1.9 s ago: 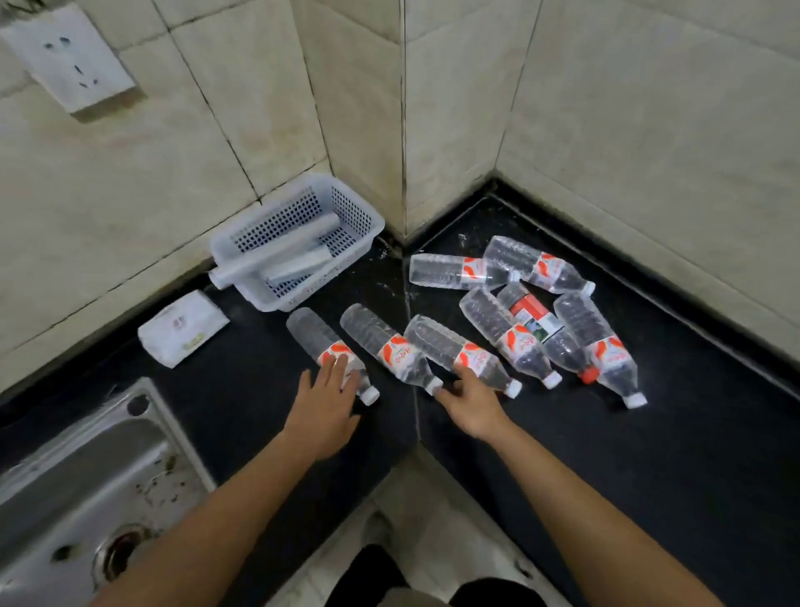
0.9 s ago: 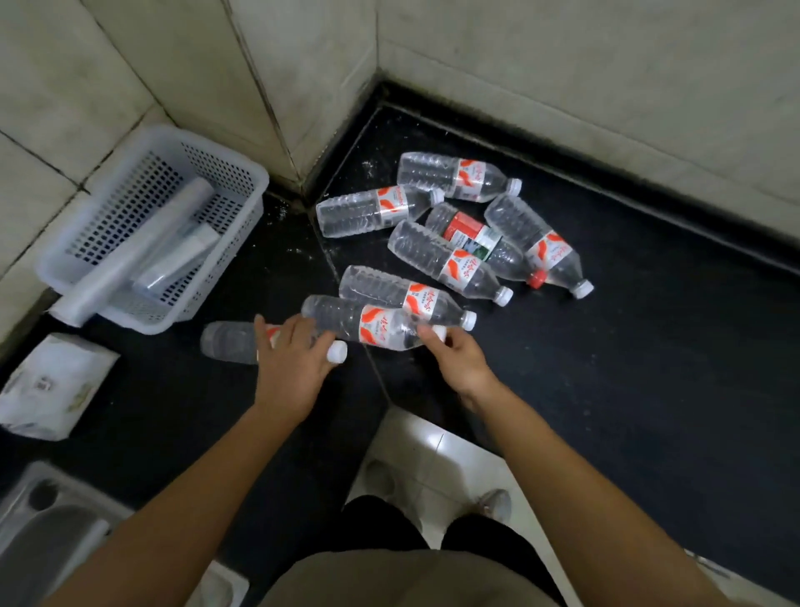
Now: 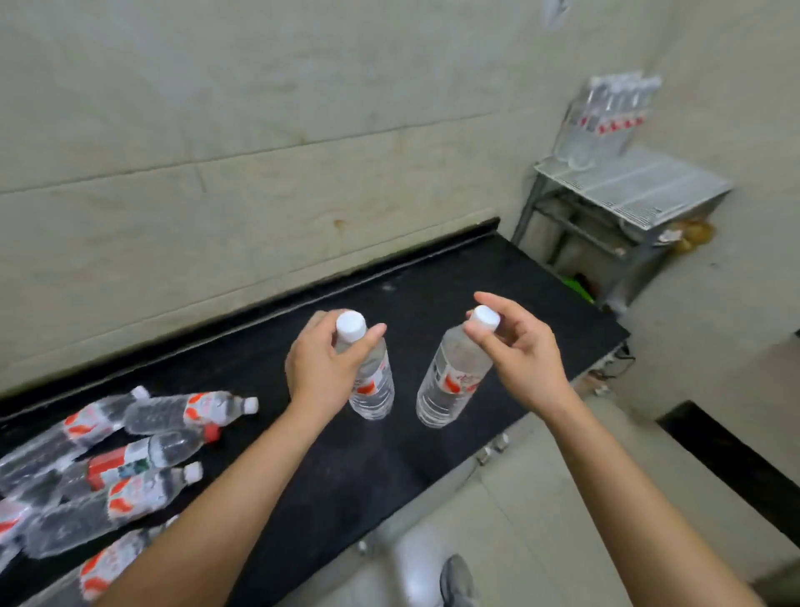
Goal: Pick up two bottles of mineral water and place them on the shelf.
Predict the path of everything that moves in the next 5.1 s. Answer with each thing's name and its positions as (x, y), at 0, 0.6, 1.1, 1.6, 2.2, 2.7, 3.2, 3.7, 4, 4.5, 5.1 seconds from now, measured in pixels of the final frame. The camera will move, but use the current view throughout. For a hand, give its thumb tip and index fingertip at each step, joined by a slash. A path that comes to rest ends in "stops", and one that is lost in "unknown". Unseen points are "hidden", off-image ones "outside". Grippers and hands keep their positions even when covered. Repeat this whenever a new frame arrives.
white-capped water bottle: (366, 373) (643, 283) (714, 184) (680, 127) (654, 122) (636, 128) (607, 141) stops
white-capped water bottle: (455, 372) (733, 276) (793, 201) (753, 114) (671, 116) (643, 128) (626, 134) stops
left hand: (382, 327)/(361, 329) (639, 243)/(623, 247) (703, 148)/(712, 138) (671, 103)/(678, 93) (644, 96)/(644, 92) (648, 139)/(612, 128) (614, 161)/(596, 156) (615, 171)/(590, 164) (591, 192)/(562, 193) (567, 278)/(529, 283) (401, 439)/(339, 479)
right hand: (465, 328)/(470, 298) (710, 249)/(708, 231) (788, 171)/(785, 157) (752, 96)/(764, 74) (665, 92)/(663, 75) (641, 145)/(630, 133) (625, 156)/(622, 135) (621, 165)/(647, 137) (602, 171)/(595, 148) (550, 223)/(518, 200) (380, 356)/(346, 334)

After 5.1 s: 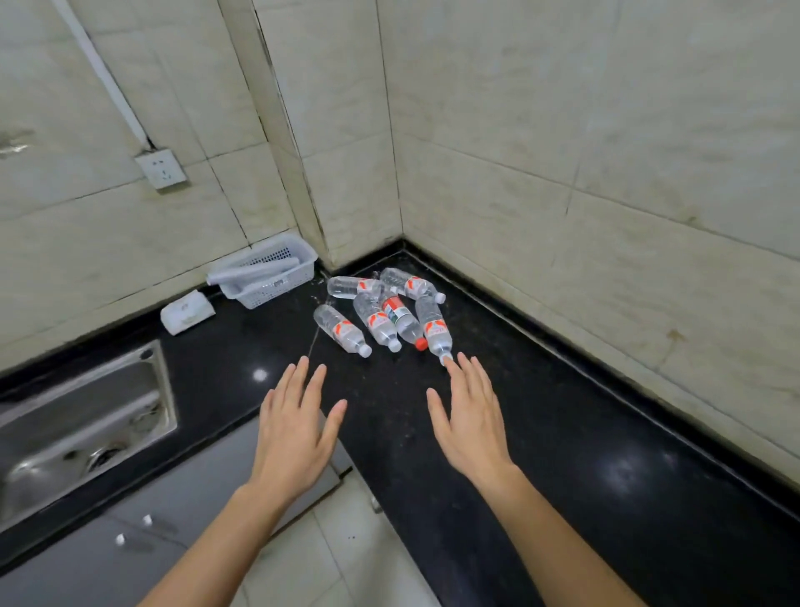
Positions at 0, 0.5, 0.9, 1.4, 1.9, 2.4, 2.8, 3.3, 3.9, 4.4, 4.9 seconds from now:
white-capped water bottle: (341, 329) (341, 329) (341, 329) (342, 330) (342, 332) (351, 334) (350, 328) (430, 396) hidden hidden hidden
white-capped water bottle: (376, 320) (376, 320) (376, 320) (378, 320) (404, 325) (405, 320) (393, 329) (470, 472) hidden hidden hidden
left hand: (341, 403)/(320, 371) (345, 349)/(336, 321) (346, 344)/(353, 321) (355, 345)/(364, 326) (360, 346)/(365, 329) (371, 327)/(371, 323) (368, 339)/(368, 327) (458, 390)/(469, 383) unknown
right hand: (434, 389)/(450, 355) (398, 351)/(411, 334) (389, 343)/(400, 346) (394, 334)/(394, 341) (421, 322)/(431, 325) (407, 301)/(421, 308) (389, 320)/(412, 319) (510, 469)/(509, 469) unknown

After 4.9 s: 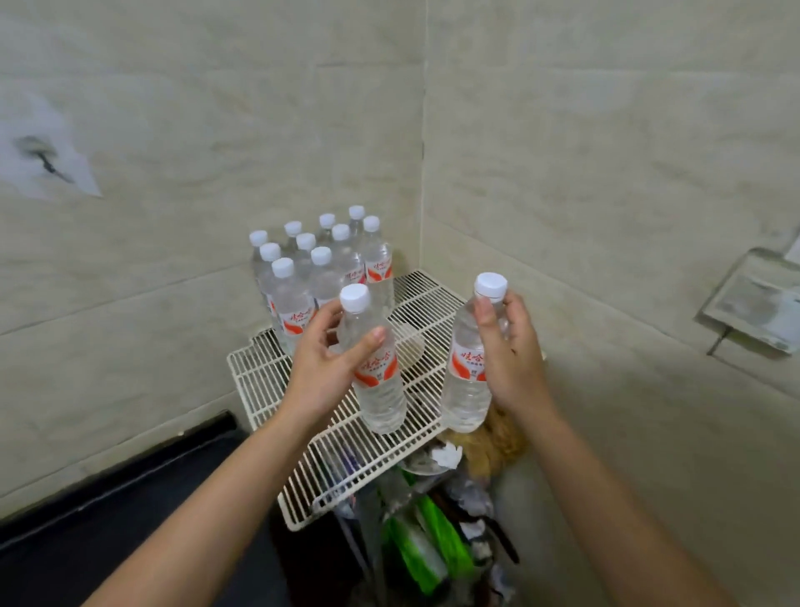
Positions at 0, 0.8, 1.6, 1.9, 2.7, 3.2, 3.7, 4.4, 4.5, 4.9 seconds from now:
white-capped water bottle: (372, 360) (377, 281) (367, 290) stops
white-capped water bottle: (475, 357) (405, 282) (395, 280) stops
left hand: (382, 332)/(361, 298) (386, 240)/(362, 243) (376, 259)/(352, 247) (345, 239)/(313, 215) unknown
right hand: (479, 298)/(471, 296) (396, 245)/(392, 246) (388, 246)/(385, 236) (408, 244)/(413, 213) unknown

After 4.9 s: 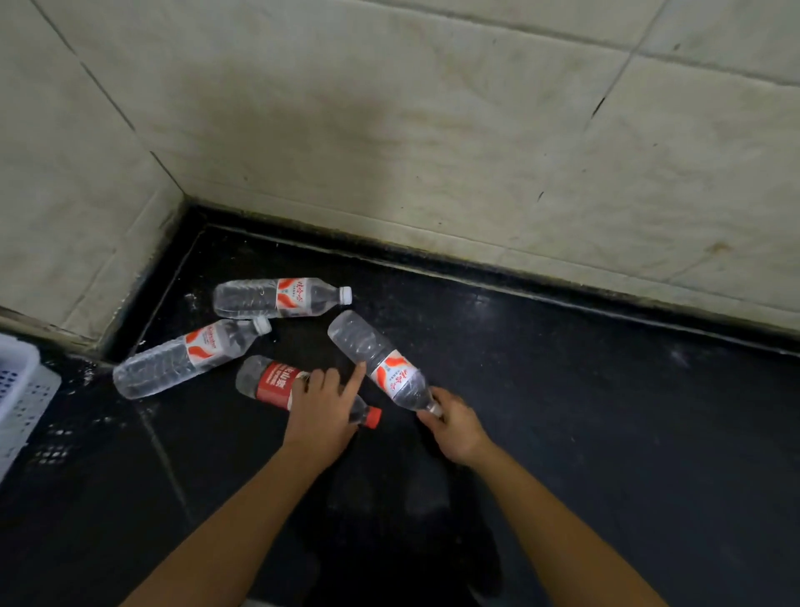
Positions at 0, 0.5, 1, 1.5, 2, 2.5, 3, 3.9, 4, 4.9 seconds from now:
red-capped water bottle: (306, 392) (345, 383) (412, 409) (392, 400) (465, 408) outside hidden outside outside outside
white-capped water bottle: (384, 363) (485, 400) (491, 395) (455, 390) (588, 467) outside hidden hidden hidden outside
left hand: (355, 437)/(351, 382) (389, 362)/(375, 353) (429, 394)/(414, 378) (414, 381)/(413, 358) (505, 324)/(495, 344) outside unknown
right hand: (421, 414)/(424, 394) (533, 396)/(536, 384) (522, 375)/(536, 353) (455, 364)/(465, 342) (634, 424)/(611, 419) outside unknown

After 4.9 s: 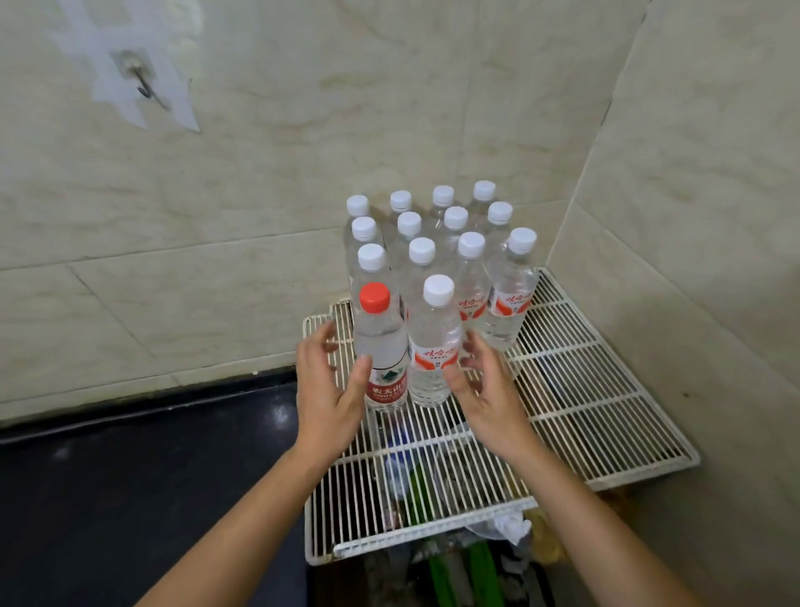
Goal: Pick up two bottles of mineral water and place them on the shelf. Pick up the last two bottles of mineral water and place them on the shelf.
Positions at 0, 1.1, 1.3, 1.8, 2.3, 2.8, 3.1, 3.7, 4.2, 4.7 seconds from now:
left hand: (366, 353)/(336, 323) (363, 387)/(316, 344) (298, 458)/(249, 413) outside unknown
right hand: (441, 368)/(460, 325) (440, 390)/(492, 327) (410, 414)/(453, 345) outside/(108, 519) outside outside outside outside outside outside

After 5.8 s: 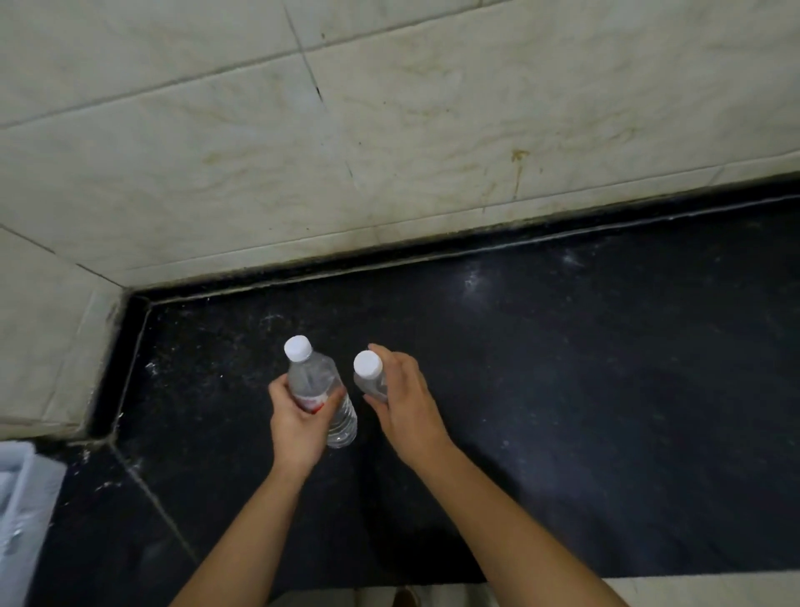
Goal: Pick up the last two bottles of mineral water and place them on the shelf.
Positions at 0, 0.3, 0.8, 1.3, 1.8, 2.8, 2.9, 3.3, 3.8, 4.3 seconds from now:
white-capped water bottle: (321, 394) (312, 383) (600, 419) hidden hidden hidden hidden hidden hidden hidden
white-capped water bottle: (375, 382) (414, 374) outside hidden hidden hidden hidden hidden hidden hidden
left hand: (343, 392)/(303, 374) (331, 373)/(308, 360) (600, 285)/(609, 290) unknown
right hand: (364, 398)/(370, 346) (394, 378)/(432, 328) outside unknown

